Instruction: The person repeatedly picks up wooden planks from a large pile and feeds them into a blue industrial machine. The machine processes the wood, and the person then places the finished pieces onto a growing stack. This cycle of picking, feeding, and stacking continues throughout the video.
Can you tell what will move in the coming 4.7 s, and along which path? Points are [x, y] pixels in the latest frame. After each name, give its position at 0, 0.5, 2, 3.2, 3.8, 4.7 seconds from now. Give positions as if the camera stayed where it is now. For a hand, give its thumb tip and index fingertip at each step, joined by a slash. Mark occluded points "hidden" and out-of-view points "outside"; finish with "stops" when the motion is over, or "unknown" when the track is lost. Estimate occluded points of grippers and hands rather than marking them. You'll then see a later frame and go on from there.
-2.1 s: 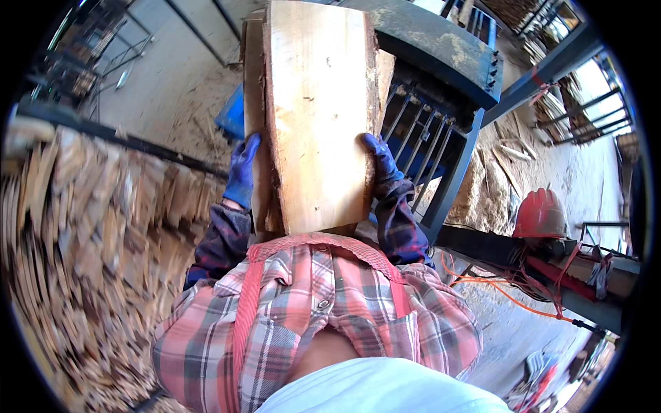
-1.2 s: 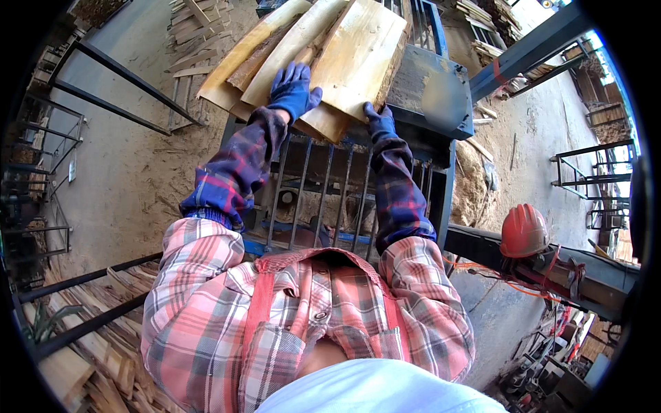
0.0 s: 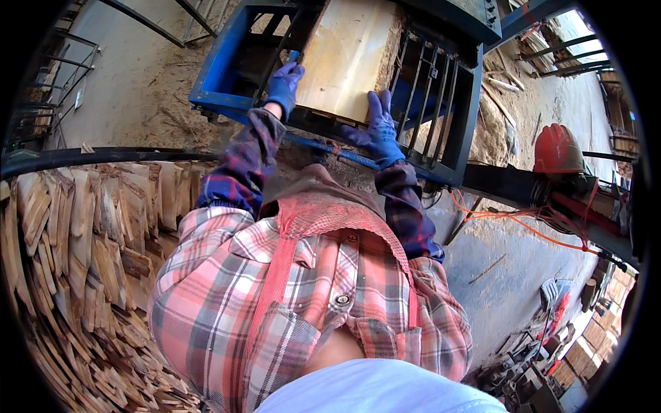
pale bark-edged plank: [351, 54] [365, 66] hidden hidden hidden hidden
light brown wooden plank: hidden hidden [363, 5] [364, 71] [378, 56] hidden
pale wooden plank: hidden hidden outside outside outside [427, 32]
left hand: [304, 68]/[303, 67] [318, 76]/[314, 72] [308, 30]/[303, 25] [326, 85]/[324, 79] [341, 63]/[339, 59] [379, 70]/[377, 52]
right hand: [347, 125]/[373, 94] [365, 138]/[386, 110] [381, 53]/[375, 53] [367, 124]/[395, 102] [374, 117]/[396, 89] [456, 67]/[448, 67]

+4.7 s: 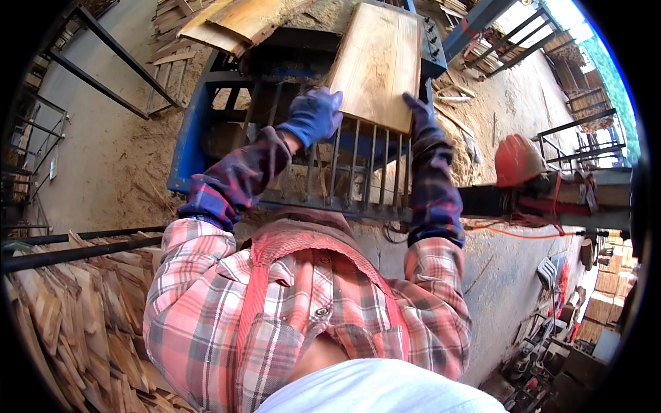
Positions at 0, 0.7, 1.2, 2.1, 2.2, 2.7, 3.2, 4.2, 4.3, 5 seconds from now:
pale wooden plank: [377, 65] [307, 125] [305, 111] [319, 72] [331, 65] hidden hidden hidden hidden hidden
orange-brown bark-edged plank: [258, 15] hidden hidden outside outside [299, 11] [335, 118] [327, 79] [324, 77] hidden
wide yellowish plank: [212, 31] [212, 31] [212, 31] [212, 31] [212, 31] [212, 31] [212, 31] [212, 31] [212, 31] [318, 56]
left hand: [340, 110]/[336, 94] [268, 149]/[262, 144] [262, 135]/[255, 129] [263, 45]/[256, 16] [275, 37]/[263, 13] [279, 53]/[269, 43] [302, 139]/[292, 132] [266, 72]/[262, 68] [250, 56]/[250, 55] [324, 137]/[329, 138]
right hand: [407, 91]/[399, 92] [328, 166]/[334, 157] [311, 189]/[326, 155] [327, 98]/[341, 79] [303, 69]/[313, 62] [329, 49]/[325, 52] [353, 170]/[351, 162] [333, 134]/[345, 107] [336, 130]/[347, 104] [367, 62]/[360, 62]

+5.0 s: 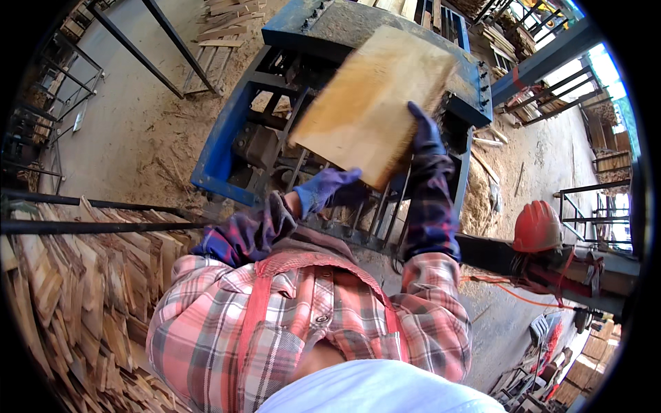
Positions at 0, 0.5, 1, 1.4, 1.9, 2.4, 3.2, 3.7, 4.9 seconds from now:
wide yellowish plank: [374, 103] [440, 203] [357, 170] [359, 157] [339, 150] [345, 131] [359, 82] hidden hidden
left hand: [355, 172]/[360, 172] [419, 108]/[455, 92] [300, 143]/[298, 145] [308, 153]/[310, 150] [283, 153]/[276, 148] [298, 145]/[292, 135] [319, 127]/[319, 120] [200, 265]/[197, 261] unknown
right hand: [413, 103]/[405, 100] [467, 194]/[472, 177] [378, 202]/[401, 171] [365, 206]/[391, 186] [331, 219]/[358, 186] [339, 198]/[360, 168] [314, 167]/[319, 150] [229, 287]/[219, 271] unknown

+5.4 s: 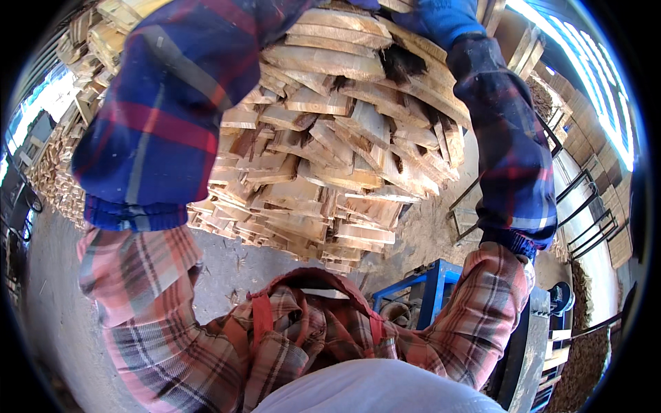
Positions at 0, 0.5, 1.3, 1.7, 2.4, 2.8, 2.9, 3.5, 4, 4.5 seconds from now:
cream bark-edged plank: hidden hidden [447, 285] [506, 322] [526, 360] [516, 387] [498, 396] [478, 358] [480, 353] [499, 347]
left hand: outside [373, 101]/[374, 54] [506, 189]/[509, 180] [543, 278]/[541, 279] [530, 344]/[537, 332] [507, 377]/[513, 371] [488, 384]/[489, 380] [463, 339]/[464, 336] [474, 333]/[479, 329] [539, 333]/[545, 327]
right hand: [400, 5]/outside [483, 162]/[570, 98] [463, 391]/[464, 397] [480, 402]/[487, 405] [507, 363]/[515, 365] [495, 404]/[490, 400] outside [451, 379]/[459, 381] [447, 363]/[466, 365] [521, 358]/[519, 357]

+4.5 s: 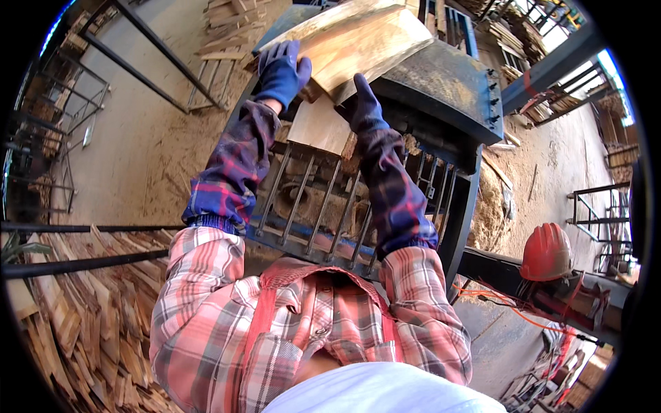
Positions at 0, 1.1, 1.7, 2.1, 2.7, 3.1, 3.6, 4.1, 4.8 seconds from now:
orange-streaked wooden plank: [364, 50] [370, 240] [375, 142] hidden hidden hidden hidden hidden hidden
swirl-grained plank with sawdust: hidden hidden [359, 46] [371, 63] [374, 204] [379, 179] [453, 103] hidden hidden
left hand: [310, 59]/[304, 45] [324, 187]/[322, 182] [310, 63]/[297, 47] [334, 97]/[335, 87] [324, 212]/[321, 205] [330, 205]/[326, 193] [441, 168]/[433, 141] outside outside
right hand: [356, 86]/[354, 86] [343, 248]/[366, 221] [374, 180]/[388, 155] [389, 94]/[383, 97] [364, 255]/[360, 246] [398, 222]/[393, 211] [420, 130]/[415, 125] outside [475, 93]/[490, 87]

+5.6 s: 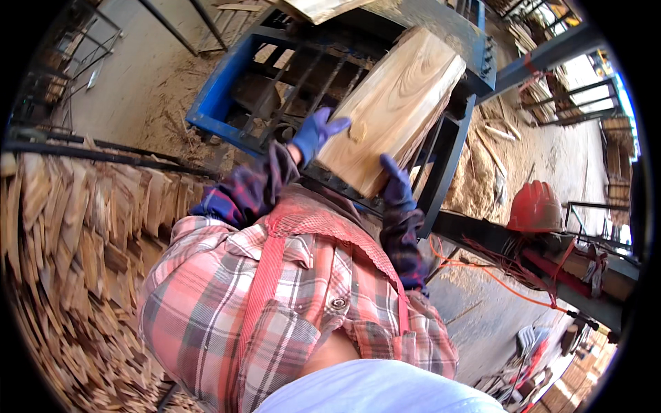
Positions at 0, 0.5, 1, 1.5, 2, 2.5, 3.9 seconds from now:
swirl-grained plank with sawdust: [390, 112] [344, 78] [361, 75] [360, 79] [363, 59] [375, 49] hidden
narrow pale plank: [325, 8] [325, 8] [325, 8] [397, 8] [423, 65] [430, 76] [353, 59]
left hand: [347, 123]/[340, 119] [307, 90]/[307, 87] [335, 88]/[324, 70] [371, 38]/[364, 34] [363, 80]/[356, 83] [378, 83]/[380, 83] [319, 28]/[318, 28]
right hand: [384, 158]/[381, 147] [318, 148]/[348, 115] [343, 139]/[362, 108] [401, 43]/[389, 44] [431, 131]/[423, 125] [423, 137]/[413, 134] [341, 112]/[359, 87]

